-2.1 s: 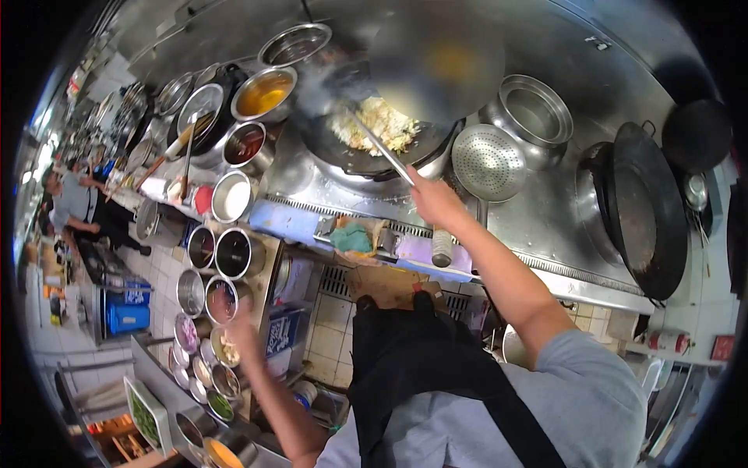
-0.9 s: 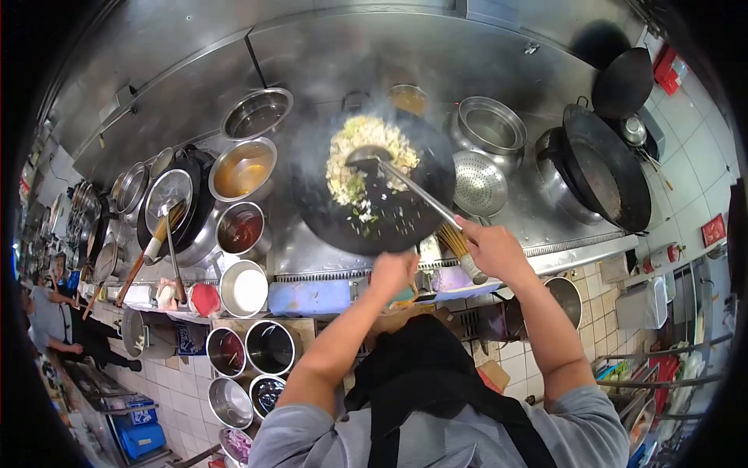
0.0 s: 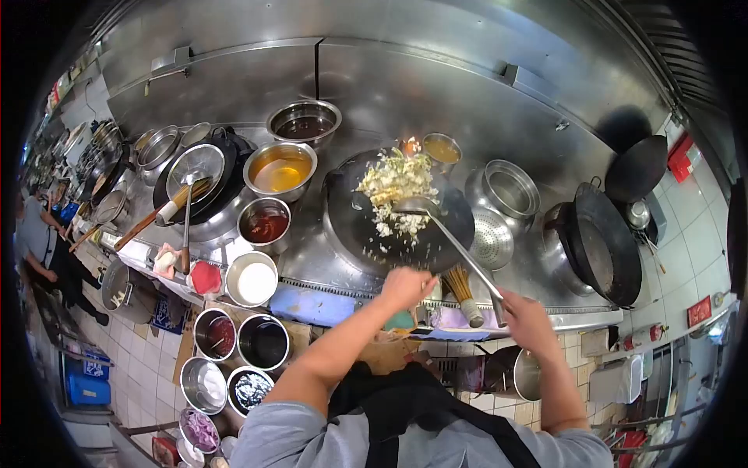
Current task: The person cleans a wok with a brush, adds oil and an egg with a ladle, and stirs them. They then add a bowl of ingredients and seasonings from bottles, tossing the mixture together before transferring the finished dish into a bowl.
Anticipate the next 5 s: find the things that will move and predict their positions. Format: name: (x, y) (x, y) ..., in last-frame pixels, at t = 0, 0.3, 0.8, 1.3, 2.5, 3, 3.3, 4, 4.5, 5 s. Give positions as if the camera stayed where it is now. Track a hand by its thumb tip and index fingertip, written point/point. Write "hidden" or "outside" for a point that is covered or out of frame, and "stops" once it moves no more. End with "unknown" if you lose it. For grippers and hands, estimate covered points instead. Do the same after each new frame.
black wok with fried rice: (399, 213) (400, 199) (405, 204) (408, 202) (412, 201) (420, 241) (413, 228) (410, 214) (401, 199) (398, 199)
long steel ladle with wooden grip: (457, 245) (459, 236) (440, 205) (436, 240) (422, 232) (495, 292) (451, 224) (449, 223) (458, 212) (427, 212)
left hand: (434, 282)/(423, 285) (418, 259)/(411, 260) (416, 259)/(409, 259) (414, 260)/(407, 257) (420, 260)/(411, 263) (454, 285)/(443, 287) (440, 298)/(432, 299) (438, 291)/(429, 294) (421, 260)/(414, 260) (419, 258)/(412, 258)
right hand: (507, 313)/(501, 287) (494, 279)/(492, 262) (466, 263)/(466, 238) (462, 276)/(457, 272) (452, 285)/(449, 260) (568, 340)/(556, 314) (488, 284)/(482, 260) (489, 282)/(481, 264) (483, 260)/(483, 241) (461, 266)/(453, 252)

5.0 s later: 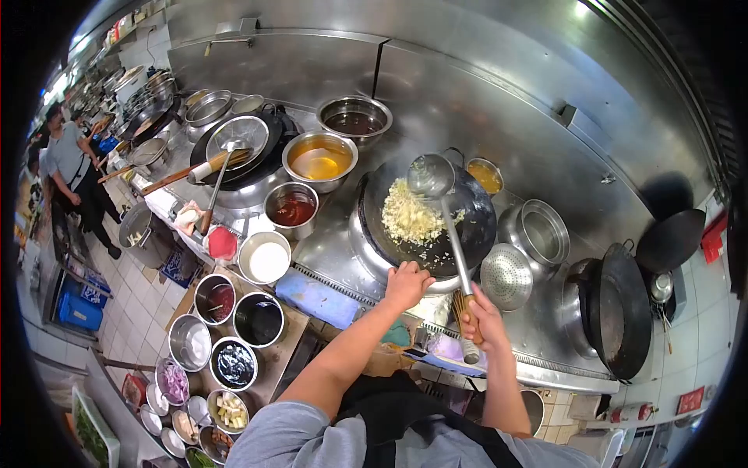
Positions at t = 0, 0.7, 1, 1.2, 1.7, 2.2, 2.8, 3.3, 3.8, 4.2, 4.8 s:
black wok with fried rice: (427, 216) (431, 221) (433, 217) (434, 218) (437, 219) (429, 227) (436, 243) (433, 226) (429, 218) stops
long steel ladle with wooden grip: (452, 236) (433, 253) (443, 264) (476, 245) (478, 269) (491, 318) (475, 271) (478, 281) (473, 267) (454, 237) (452, 261)
left hand: (432, 281)/(426, 278) (432, 281)/(425, 279) (432, 282)/(424, 279) (432, 281)/(422, 280) (431, 280)/(423, 279) (442, 303)/(434, 303) (452, 315)/(441, 314) (452, 298)/(442, 301) (438, 285)/(430, 285) (433, 283)/(426, 279) (432, 278)/(425, 278)
right hand: (471, 299)/(468, 283) (458, 290)/(455, 280) (466, 306)/(463, 295) (483, 292)/(488, 279) (495, 318)/(494, 292) (526, 399)/(529, 365) (499, 340)/(501, 312) (513, 334)/(506, 315) (499, 323)/(500, 303) (464, 286)/(470, 272) (465, 310)/(461, 299)

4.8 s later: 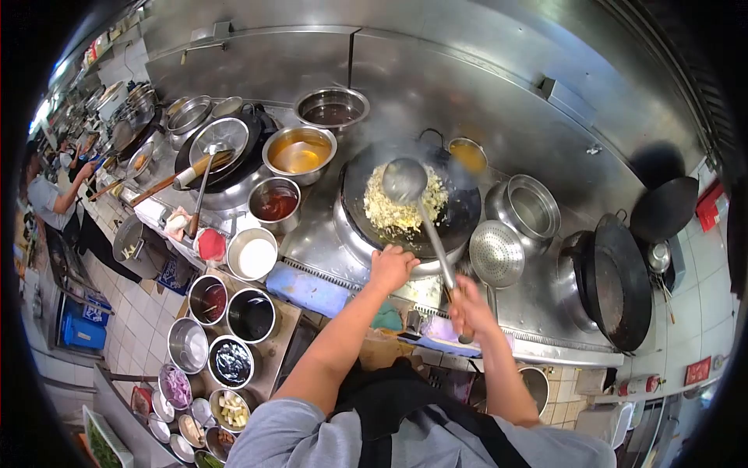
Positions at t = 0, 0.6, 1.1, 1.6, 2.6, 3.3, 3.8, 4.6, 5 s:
black wok with fried rice: (411, 199) (413, 202) (419, 202) (418, 203) (414, 231) (404, 239) (404, 202) (420, 197) (423, 200)
long steel ladle with wooden grip: (435, 240) (436, 217) (438, 240) (430, 211) (474, 293) (489, 308) (448, 236) (482, 166) (474, 178)
left hand: (417, 260)/(410, 260) (417, 263)/(410, 260) (415, 261)/(408, 259) (412, 259)/(407, 258) (444, 286)/(434, 287) (448, 301)/(434, 303) (433, 270)/(422, 271) (424, 263)/(417, 261) (426, 264)/(419, 263)
right hand: (452, 289)/(448, 278) (448, 269)/(452, 253) (457, 283)/(454, 276) (439, 260)/(444, 242) (529, 350)/(523, 323) (555, 367)/(551, 341) (483, 291)/(476, 279) (516, 116)/(516, 132) (511, 121)/(514, 137)

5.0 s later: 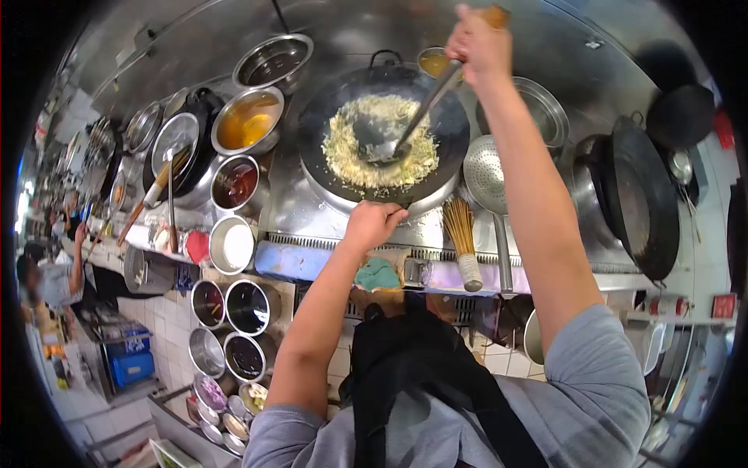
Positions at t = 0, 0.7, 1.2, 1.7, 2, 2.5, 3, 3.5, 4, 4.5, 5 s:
black wok with fried rice: (385, 136) (383, 176) (374, 215) (371, 188) (369, 190) (357, 199) (353, 154) (369, 154) (372, 175) (370, 210) (373, 150)
long steel ladle with wooden grip: (431, 99) (434, 188) (445, 253) (448, 251) (426, 207) (434, 248) (397, 201) (385, 164) (404, 179) (428, 240) (400, 203)
left hand: (406, 212)/(398, 212) (413, 276)/(403, 275) (426, 298)/(413, 292) (428, 263)/(413, 265) (422, 290)/(409, 290) (422, 272)/(404, 275) (422, 233)/(408, 233) (416, 250)/(405, 254) (416, 276)/(402, 278) (416, 294)/(403, 292) (410, 233)/(398, 234)
right hand: (466, 11)/(476, 32) (501, 140)/(506, 174) (517, 161)/(527, 191) (537, 144)/(548, 180) (491, 141)/(500, 165) (541, 150)/(550, 177) (486, 113)/(487, 139) (467, 121)/(471, 142) (471, 131)/(484, 150) (527, 170)/(537, 192) (455, 242)/(439, 237)

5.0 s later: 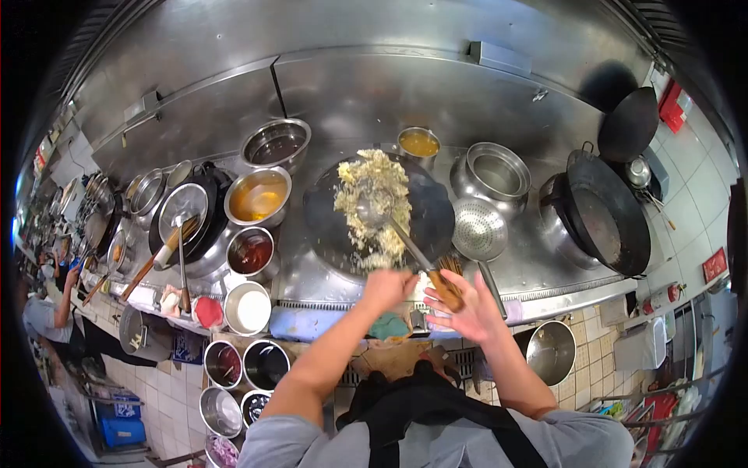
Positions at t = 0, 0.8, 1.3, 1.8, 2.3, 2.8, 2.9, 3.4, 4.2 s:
black wok with fried rice: (379, 216) (378, 209) (381, 210) (381, 209) (380, 215) (380, 244) (377, 217) (378, 238) (372, 213)
long steel ladle with wooden grip: (411, 248) (425, 235) (418, 257) (397, 226) (408, 255) (458, 289) (432, 261) (471, 298) (433, 222)
left hand: (415, 280)/(405, 283) (395, 268)/(393, 266) (395, 267)/(390, 267) (391, 266)/(386, 267) (401, 269)/(395, 268) (427, 282)/(420, 282) (421, 279)/(415, 280) (423, 293)/(415, 294) (417, 294)/(416, 288)
right hand: (456, 269)/(443, 270) (460, 287)/(453, 271) (453, 290)/(446, 284) (426, 271)/(423, 250) (451, 296)/(447, 272) (533, 332)/(515, 306) (483, 299)/(469, 275) (550, 344)/(533, 317) (480, 269)/(474, 251)

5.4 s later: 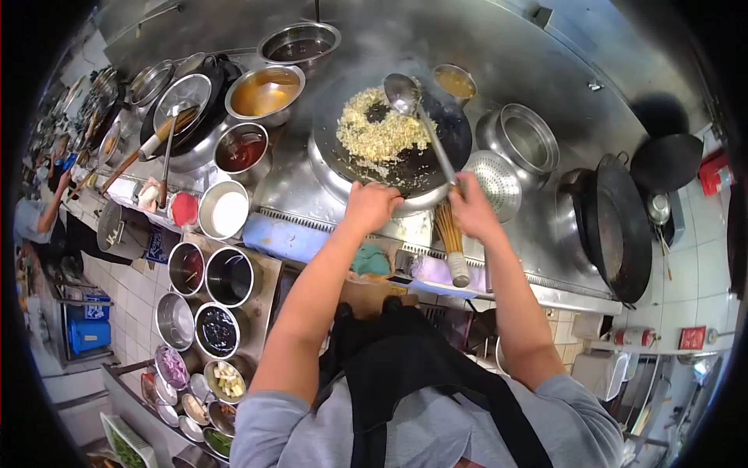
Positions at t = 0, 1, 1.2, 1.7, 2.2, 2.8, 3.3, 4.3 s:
long steel ladle with wooden grip: (435, 142) (425, 180) (449, 139) (455, 197) (407, 179) (426, 206) (423, 195) (457, 231)
left hand: (401, 201)/(394, 200) (393, 198)/(389, 196) (380, 198)/(377, 195) (373, 193)/(367, 187) (371, 192)/(364, 186) (380, 194)/(370, 191) (409, 202)/(395, 204) (417, 217)/(406, 219)
right hand: (451, 195)/(455, 186) (447, 218)/(443, 215) (459, 194)/(462, 187) (508, 249)/(502, 224) (450, 238)/(447, 211) (468, 261)/(467, 236) (458, 254)/(461, 230) (511, 310)/(507, 274)

